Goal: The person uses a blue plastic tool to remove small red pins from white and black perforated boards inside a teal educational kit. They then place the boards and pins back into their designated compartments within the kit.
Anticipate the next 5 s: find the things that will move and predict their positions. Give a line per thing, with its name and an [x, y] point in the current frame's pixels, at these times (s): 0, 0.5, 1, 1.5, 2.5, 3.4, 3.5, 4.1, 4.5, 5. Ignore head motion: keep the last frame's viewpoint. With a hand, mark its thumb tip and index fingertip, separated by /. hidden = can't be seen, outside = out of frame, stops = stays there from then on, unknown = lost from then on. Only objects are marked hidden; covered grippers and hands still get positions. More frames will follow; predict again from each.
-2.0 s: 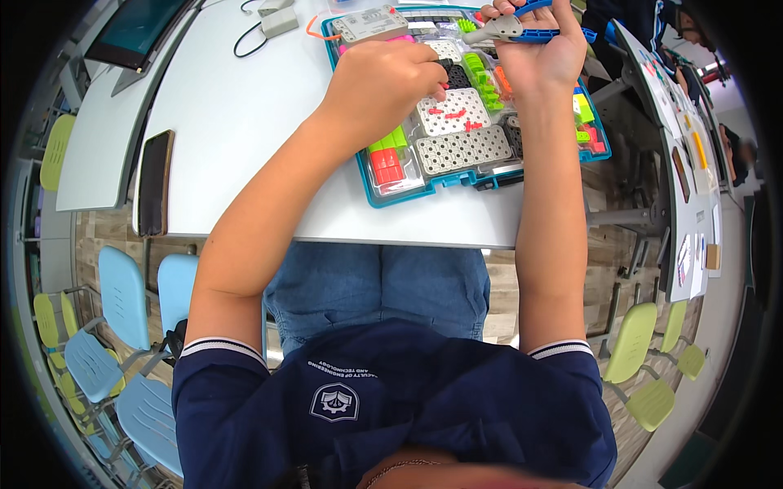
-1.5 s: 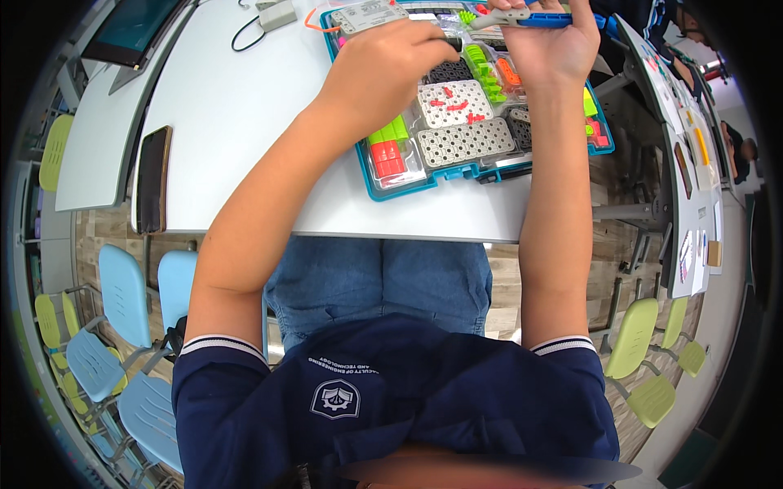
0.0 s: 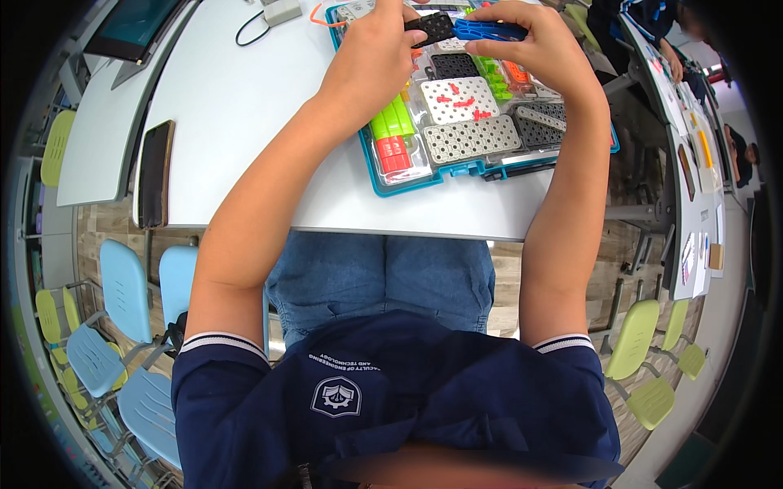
blue and gray plastic pliers: [480, 29] [483, 39] [496, 49] [502, 62] [470, 21] hidden hidden [591, 97] [567, 110] [584, 101]
small black perforated board: [429, 28] [433, 37] [452, 47] [462, 54] [455, 64] stops
narrow gray perforated strip: [541, 117] [541, 117] [541, 117] [541, 117] [541, 117] [541, 117] [541, 117] [541, 117] [537, 116] [554, 98]
left hand: [409, 34]/[409, 6] [413, 37]/[418, 3] [405, 35]/[412, 3] [405, 31]/[415, 4] [404, 28]/[417, 9] [412, 30]/[423, 14] [415, 27]/[425, 14] outside outside outside
right hand: [475, 52]/[474, 22] [480, 61]/[477, 33] [496, 61]/[490, 40] [503, 72]/[500, 57] outside outside unknown

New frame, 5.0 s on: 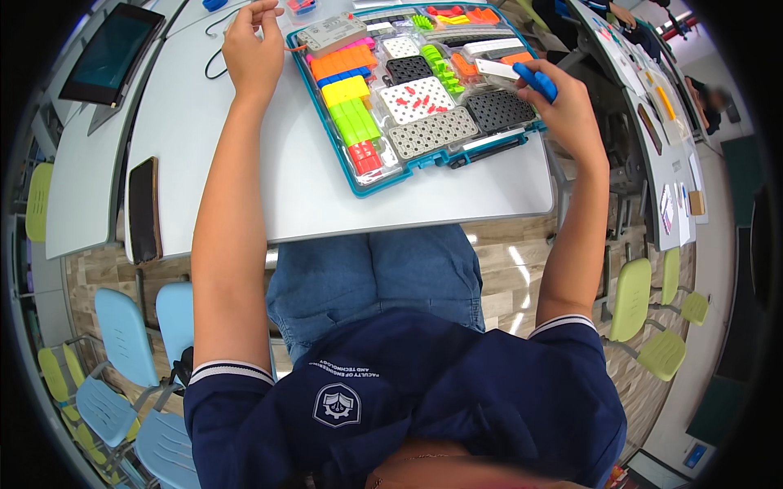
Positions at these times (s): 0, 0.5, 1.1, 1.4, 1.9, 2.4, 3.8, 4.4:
blue and gray plastic pliers: [533, 81] [519, 57] [512, 60] [527, 57] [537, 43] outside outside [398, 31]
narrow gray perforated strip: [503, 83] [497, 71] [486, 70] stops
gray battery box with orange wire: [332, 33] [332, 33] [332, 33] [332, 33] [332, 33] [335, 34] [343, 21] [338, 10]
left hand: [268, 12]/[271, 6] [269, 13]/[273, 5] [268, 13]/[272, 4] [268, 13]/[273, 5] [289, 13]/outside [348, 51]/outside [341, 46]/outside [353, 33]/outside
right hand: [521, 91]/[519, 70] [513, 68]/[507, 44] [500, 70]/[496, 46] [510, 67]/[508, 42] [512, 45]/[522, 24] outside [392, 9]/outside [332, 61]/[375, 23]

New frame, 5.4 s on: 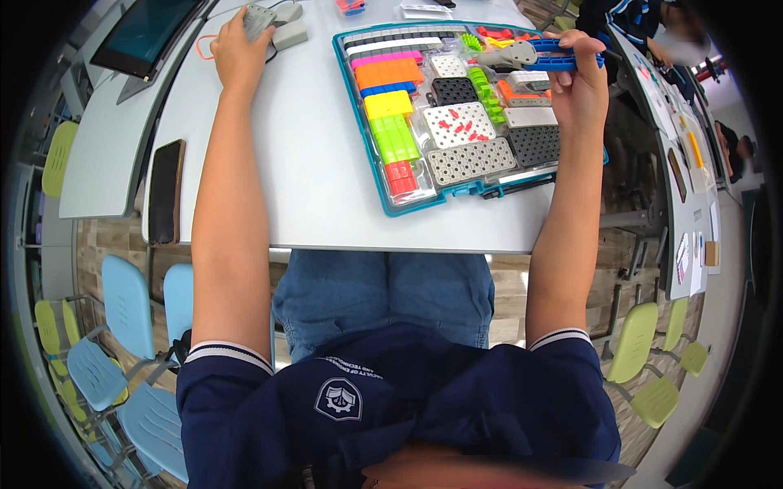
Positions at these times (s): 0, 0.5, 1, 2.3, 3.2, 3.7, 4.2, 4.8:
left hand: [272, 27]/[243, 9] [274, 21]/[254, 12] [447, 92]/[443, 75] [452, 92]/[448, 83] [384, 25]/[378, 7] [371, 17]/outside [359, 12]/outside outside
right hand: [595, 42]/[560, 43] [585, 38]/[551, 44] [572, 32]/[545, 50] [592, 16]/[551, 10] [595, 30]/[557, 27] [594, 34]/[550, 23] [592, 32]/[549, 23] [604, 32]/[556, 26]

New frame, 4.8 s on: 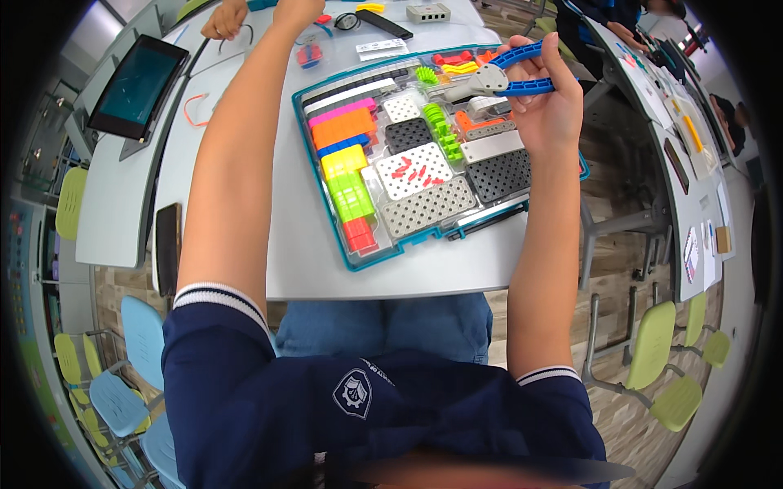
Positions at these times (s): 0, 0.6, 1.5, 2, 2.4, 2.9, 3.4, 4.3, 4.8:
blue and gray plastic pliers: [502, 77] [504, 92] [599, 81] [635, 114] [644, 121] [646, 122] [644, 120] [641, 123] [658, 155]
red plastic bracket: [323, 20] hidden hidden [534, 103] [574, 142] [576, 156] [567, 156] stops
left hand: outside [308, 23]/[311, 18] [447, 8]/[445, 2] [531, 106]/[532, 95] [573, 139]/[576, 130] [566, 153]/[571, 148] [563, 140]/[560, 136] [545, 121]/[535, 122] [550, 117]/[550, 114]
right hand: [558, 32]/[508, 37] [574, 35]/[513, 39] [625, 96]/[608, 79] [646, 131]/[639, 106] [656, 140]/[648, 117] [659, 139]/[650, 122] [657, 136]/[653, 108] [655, 137]/[652, 109] [708, 150]/[692, 147]

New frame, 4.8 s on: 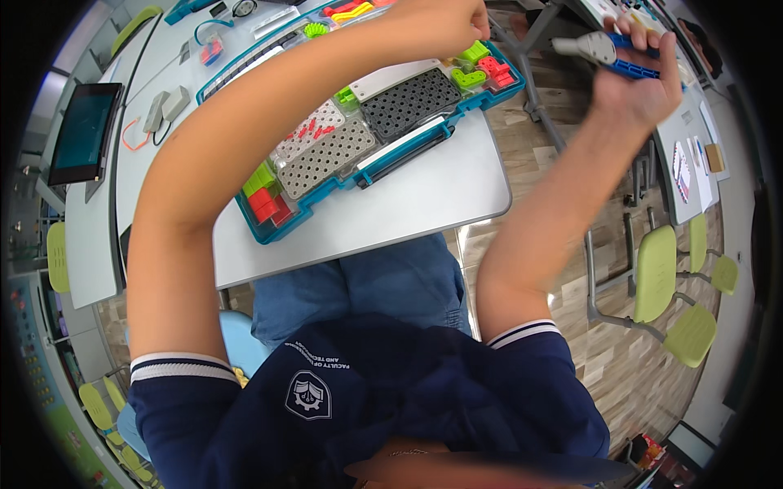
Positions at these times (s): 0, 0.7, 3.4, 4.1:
blue and gray plastic pliers: [612, 53] [524, 64] [480, 157] [480, 172]
red plastic bracket: [493, 67] [493, 67] [432, 169] [433, 177]
teal kit case with parts: [347, 100] [343, 101] [281, 159] [281, 159]
left hand: [468, 35]/[469, 33] [386, 202]/[404, 165] [125, 355]/[113, 293] [433, 189]/[433, 166]
right hand: [673, 41]/[652, 39] [500, 70]/[494, 58] [456, 162]/[462, 142] [447, 179]/[447, 154]

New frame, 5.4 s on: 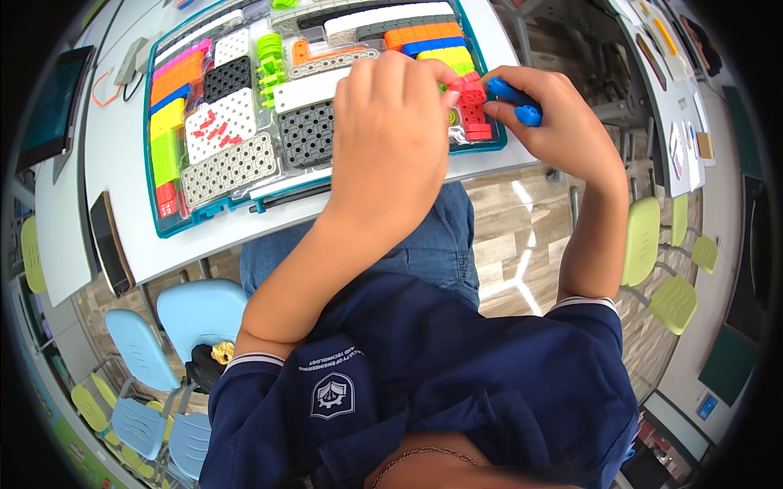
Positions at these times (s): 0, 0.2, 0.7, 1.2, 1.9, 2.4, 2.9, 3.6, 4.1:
blue and gray plastic pliers: [514, 101] [506, 110] [501, 98] [514, 110] [524, 111] [555, 119] [544, 133] [514, 61] outside
red plastic bracket: [469, 90] [423, 74] [398, 88] [416, 86] [483, 92] [489, 100] [474, 106] stops
left hand: [446, 96]/[444, 78] [401, 87]/[397, 66] [377, 104]/[372, 87] [394, 104]/[388, 82] [460, 91]/[454, 79] [463, 101]/[458, 91] [397, 95]/[403, 78] [130, 177]/[129, 155] [145, 157]/[149, 139]
right hand: [493, 108]/[487, 84] [492, 112]/[481, 87] [483, 104]/[475, 86] [490, 115]/[492, 94] [488, 126]/[496, 99] [514, 128]/[519, 101] [507, 145]/[502, 100] [477, 56]/[485, 58] outside

